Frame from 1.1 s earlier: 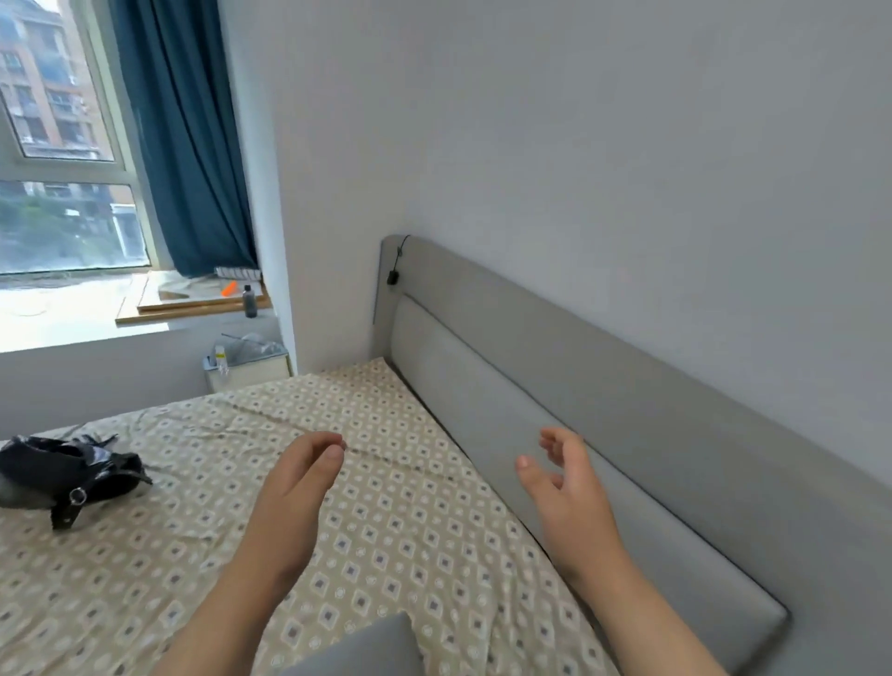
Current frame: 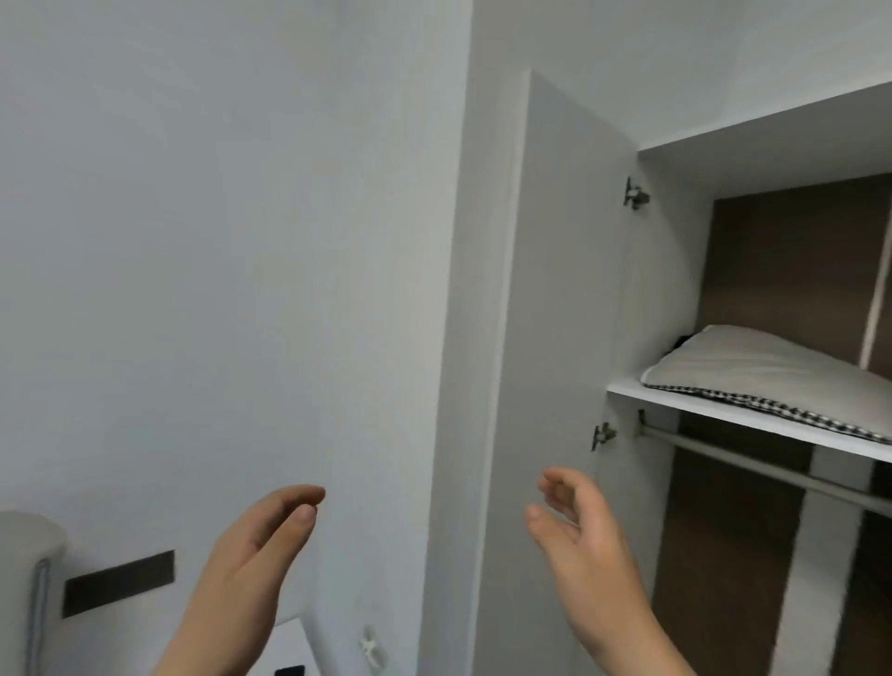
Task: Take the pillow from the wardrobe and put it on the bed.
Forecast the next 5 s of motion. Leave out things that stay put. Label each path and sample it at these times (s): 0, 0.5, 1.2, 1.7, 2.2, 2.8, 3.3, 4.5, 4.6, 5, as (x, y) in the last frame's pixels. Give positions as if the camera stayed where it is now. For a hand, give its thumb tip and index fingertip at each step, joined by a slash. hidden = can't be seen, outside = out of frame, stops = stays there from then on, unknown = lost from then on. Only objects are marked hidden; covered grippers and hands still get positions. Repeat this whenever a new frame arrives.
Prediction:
gray pillow with houndstooth trim: (774, 379) (774, 379) (774, 379) (788, 384) (791, 373) (758, 374) (729, 463) hidden hidden hidden
left hand: (318, 512)/(330, 499) (678, 508)/(700, 502) (696, 377)/(701, 375) (745, 347)/(714, 352) (736, 347)/(722, 352) (689, 351)/(672, 364) (642, 437)/(625, 457) unknown
right hand: (521, 510)/(532, 479) outside (839, 415)/(880, 405) (852, 369)/(890, 394) (849, 364)/(878, 374) (826, 384)/(859, 394) (824, 500)/(867, 514) outside outside outside

